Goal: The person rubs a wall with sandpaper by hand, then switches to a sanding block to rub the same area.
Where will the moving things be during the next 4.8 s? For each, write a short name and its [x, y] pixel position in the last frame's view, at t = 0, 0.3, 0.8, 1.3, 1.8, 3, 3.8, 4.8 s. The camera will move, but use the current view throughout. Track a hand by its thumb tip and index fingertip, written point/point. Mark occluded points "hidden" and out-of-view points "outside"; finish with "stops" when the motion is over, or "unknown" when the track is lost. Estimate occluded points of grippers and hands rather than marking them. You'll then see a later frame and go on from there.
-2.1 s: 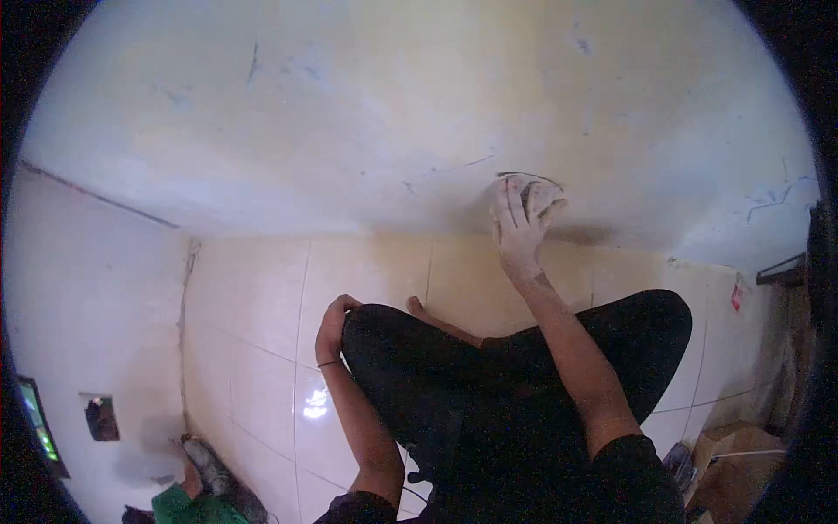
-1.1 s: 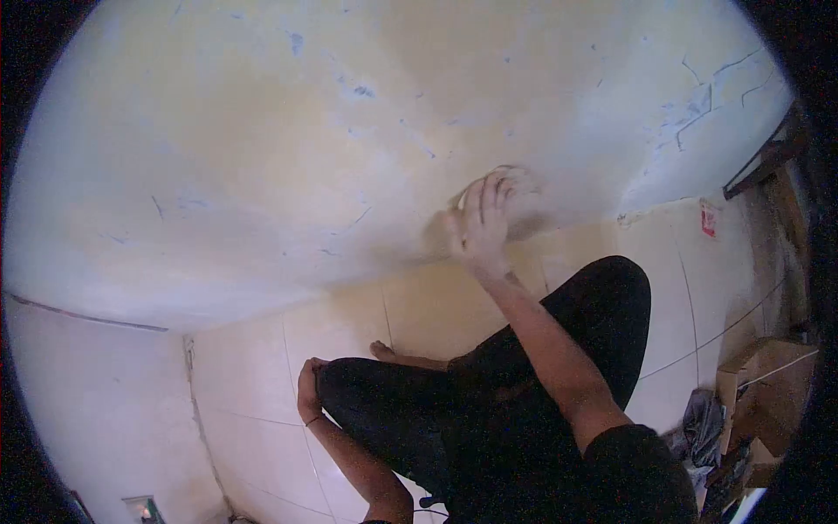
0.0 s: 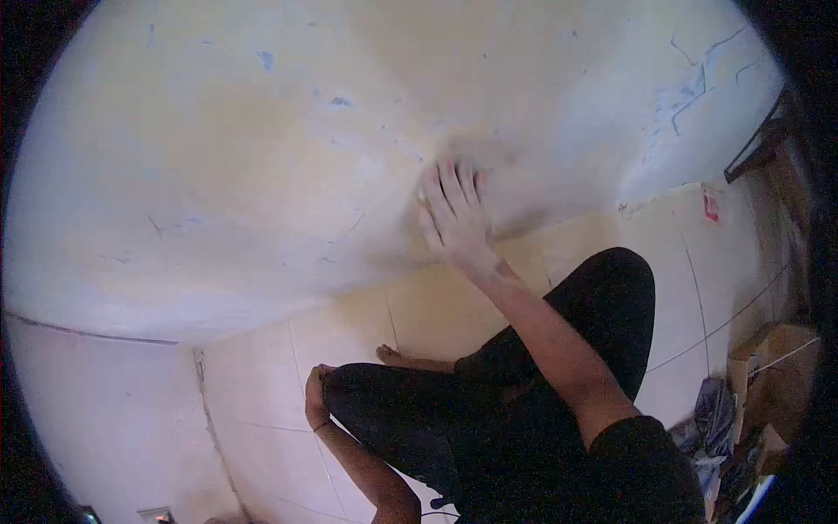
sheet of brown sandpaper with pale backing: [466, 168] [487, 131] [475, 182] [472, 135] [472, 188] [513, 147] [530, 128] [490, 198]
right hand: [422, 212]/[428, 169] [426, 189]/[442, 141] [432, 208]/[451, 167] [421, 199]/[437, 149] [430, 218]/[443, 177] [453, 186]/[496, 140] [455, 173]/[500, 130] [440, 218]/[464, 179]

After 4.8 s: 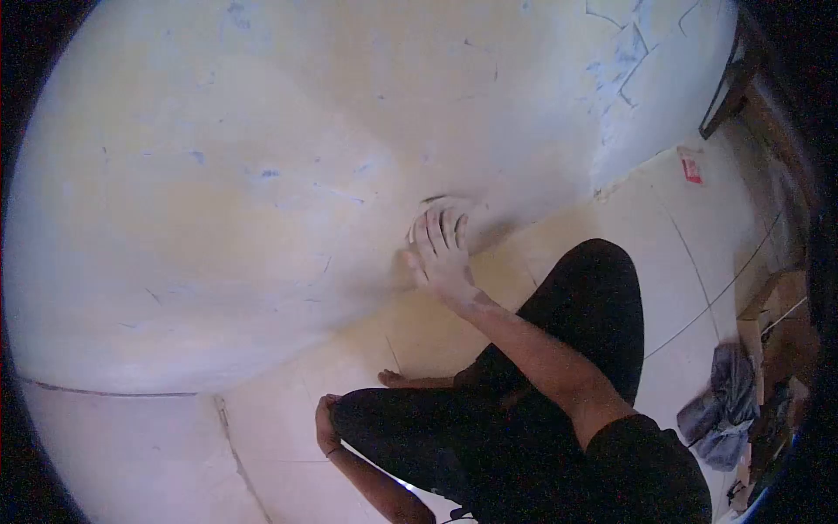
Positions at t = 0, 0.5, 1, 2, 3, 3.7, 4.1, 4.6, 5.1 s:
sheet of brown sandpaper with pale backing: [446, 219] [452, 165] [457, 179] [482, 168] [517, 175] [493, 109] [451, 136] [457, 202] [430, 130]
right hand: [403, 247]/[417, 206] [398, 220]/[426, 171] [405, 231]/[435, 186] [416, 205]/[459, 165] [458, 190]/[499, 157] [424, 185]/[460, 135] [407, 218]/[425, 165] [409, 235]/[424, 190] [384, 209]/[407, 152]

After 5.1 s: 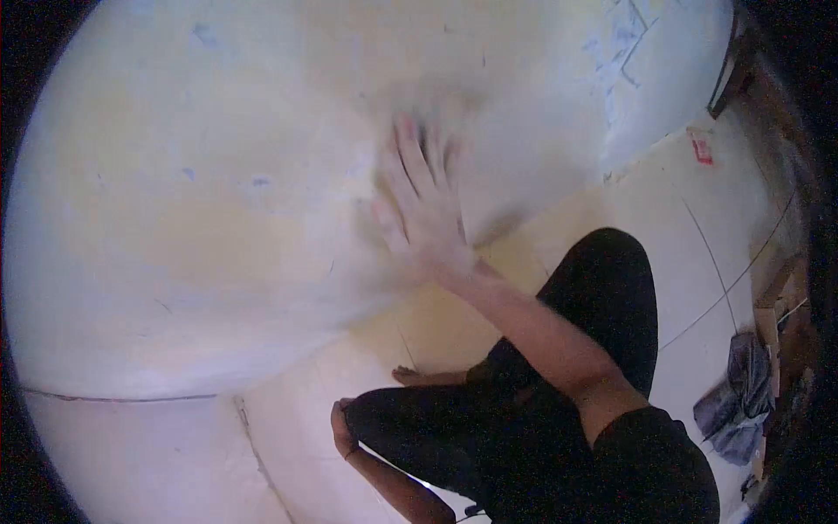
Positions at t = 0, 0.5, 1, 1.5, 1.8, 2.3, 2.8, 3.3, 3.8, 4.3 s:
sheet of brown sandpaper with pale backing: [422, 123] [409, 142] [421, 224] [386, 167] [411, 217] [366, 159] [381, 189] [396, 245] [358, 215] [348, 205]
right hand: [379, 208]/[399, 147] [379, 233]/[385, 177] [392, 262]/[389, 218] [357, 244]/[359, 186] [378, 259]/[375, 212] [351, 246]/[346, 192] [372, 260]/[365, 216] [380, 281]/[370, 246] [346, 268]/[335, 224] [342, 273]/[330, 229]

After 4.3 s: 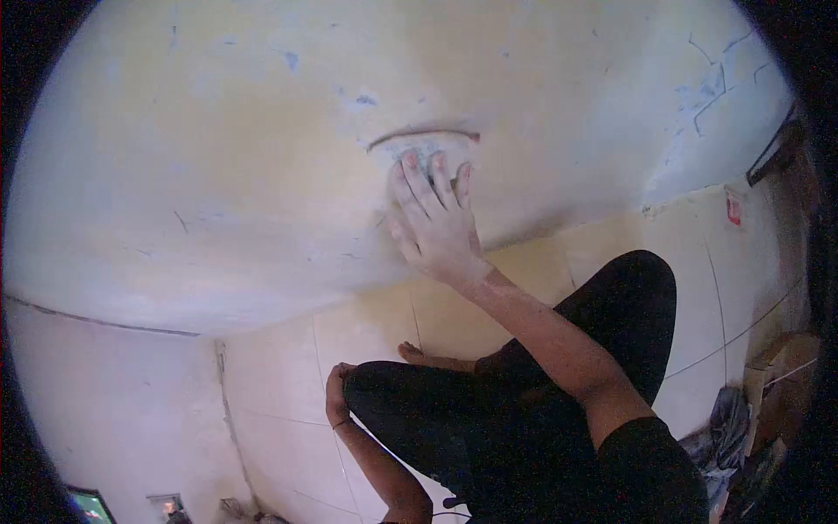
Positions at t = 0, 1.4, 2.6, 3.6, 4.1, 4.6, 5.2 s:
sheet of brown sandpaper with pale backing: [424, 161] [443, 217] [434, 251] [426, 255] [415, 252] [401, 232] [418, 249]
left hand: [345, 368]/[358, 371] [499, 445]/[494, 439] [586, 471]/[589, 467] [611, 461]/[610, 464] [599, 466]/[598, 467] [606, 465]/[600, 467] [607, 464]/[606, 466]
right hand: [397, 230]/[400, 180] [421, 251]/[420, 213] [430, 279]/[415, 254] [434, 268]/[433, 243] [428, 278]/[404, 260] [416, 261]/[388, 241] [437, 267]/[414, 256]

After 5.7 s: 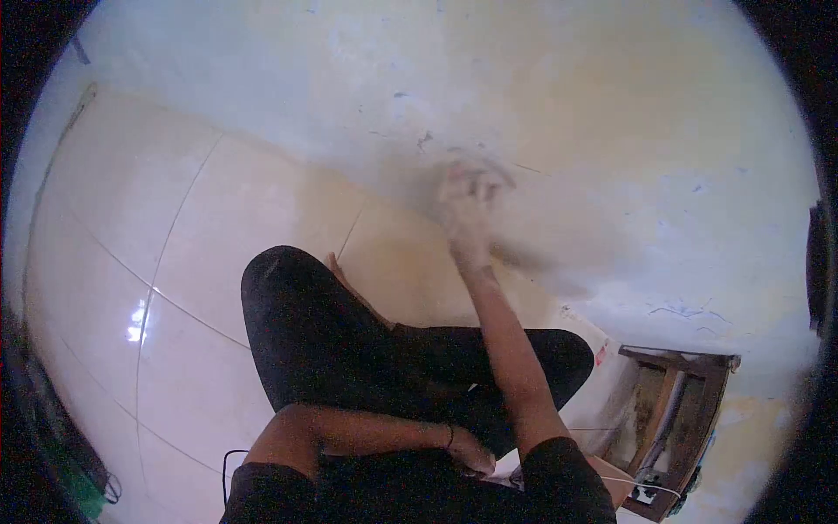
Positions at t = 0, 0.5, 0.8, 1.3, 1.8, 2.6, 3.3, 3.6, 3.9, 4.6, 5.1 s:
sheet of brown sandpaper with pale backing: [475, 176] [507, 158] [586, 210] [486, 188] [426, 230] [503, 212] [698, 297] [650, 234] [665, 240] [658, 258] [650, 257]
left hand: [482, 476]/[473, 477] [481, 478]/[474, 477] [482, 476]/[476, 477] [488, 474]/[477, 479] [481, 488]/[477, 488] outside [655, 512]/[649, 515] [651, 501]/[646, 505] [649, 486]/[642, 487] [482, 477]/[468, 481] [499, 471]/[483, 478]
right hand: [450, 213]/[443, 187] [502, 218]/[517, 184] [496, 222]/[527, 190] [486, 245]/[498, 207] [431, 248]/[421, 221] [519, 219]/[510, 205] [688, 309]/[694, 288] [607, 241]/[637, 228] [609, 230]/[644, 221] [617, 234]/[650, 243] [605, 229]/[639, 241]

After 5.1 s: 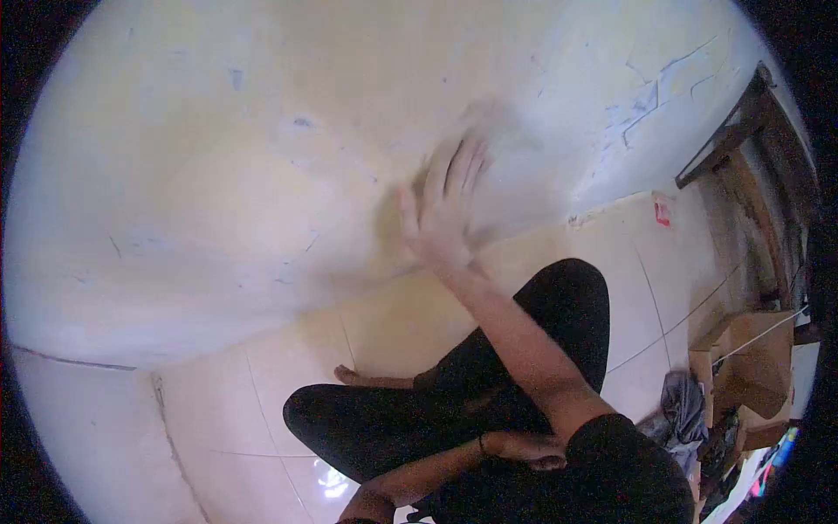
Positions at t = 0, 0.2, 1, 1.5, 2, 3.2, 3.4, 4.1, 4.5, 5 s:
sheet of brown sandpaper with pale backing: [488, 141] [472, 177] [537, 145] [548, 153] [526, 181] [486, 133] [470, 162] [492, 117] [479, 143] [472, 206]
right hand: [399, 200]/[450, 152] [395, 213]/[446, 169] [447, 176]/[509, 148] [464, 176]/[520, 148] [458, 191]/[505, 160] [408, 195]/[450, 146] [407, 202]/[444, 155] [412, 190]/[451, 142] [409, 209]/[443, 165] [421, 220]/[456, 186]

